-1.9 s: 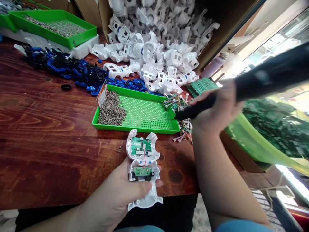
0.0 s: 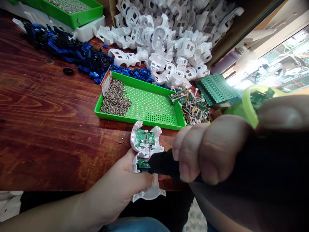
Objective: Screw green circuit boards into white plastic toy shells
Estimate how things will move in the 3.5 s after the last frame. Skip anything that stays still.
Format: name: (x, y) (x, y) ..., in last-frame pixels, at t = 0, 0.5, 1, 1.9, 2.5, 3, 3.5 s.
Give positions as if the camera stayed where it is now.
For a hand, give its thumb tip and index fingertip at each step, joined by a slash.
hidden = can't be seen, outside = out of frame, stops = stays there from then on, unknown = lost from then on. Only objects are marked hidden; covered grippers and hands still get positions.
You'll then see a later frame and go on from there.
black electric screwdriver: hidden hidden hidden (277, 61) (305, 81) hidden hidden
left hand: (160, 178)/(158, 140) (160, 178)/(157, 139) (161, 176)/(160, 154) (160, 176)/(160, 158) (162, 177)/(158, 154) (160, 180)/(158, 139) (169, 168)/(157, 129)

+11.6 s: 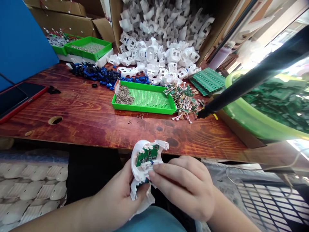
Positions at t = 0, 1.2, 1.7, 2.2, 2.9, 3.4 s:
white plastic toy shell with green circuit boards: (145, 173) (153, 178) (145, 154) (147, 155) (156, 164) (161, 171)
left hand: (151, 180)/(150, 151) (143, 193)/(157, 173) (140, 180)/(140, 152) (141, 180)/(141, 152) (147, 178)/(156, 155) (144, 183)/(162, 162)
right hand: (163, 183)/(151, 175) (168, 181)/(158, 180) unknown

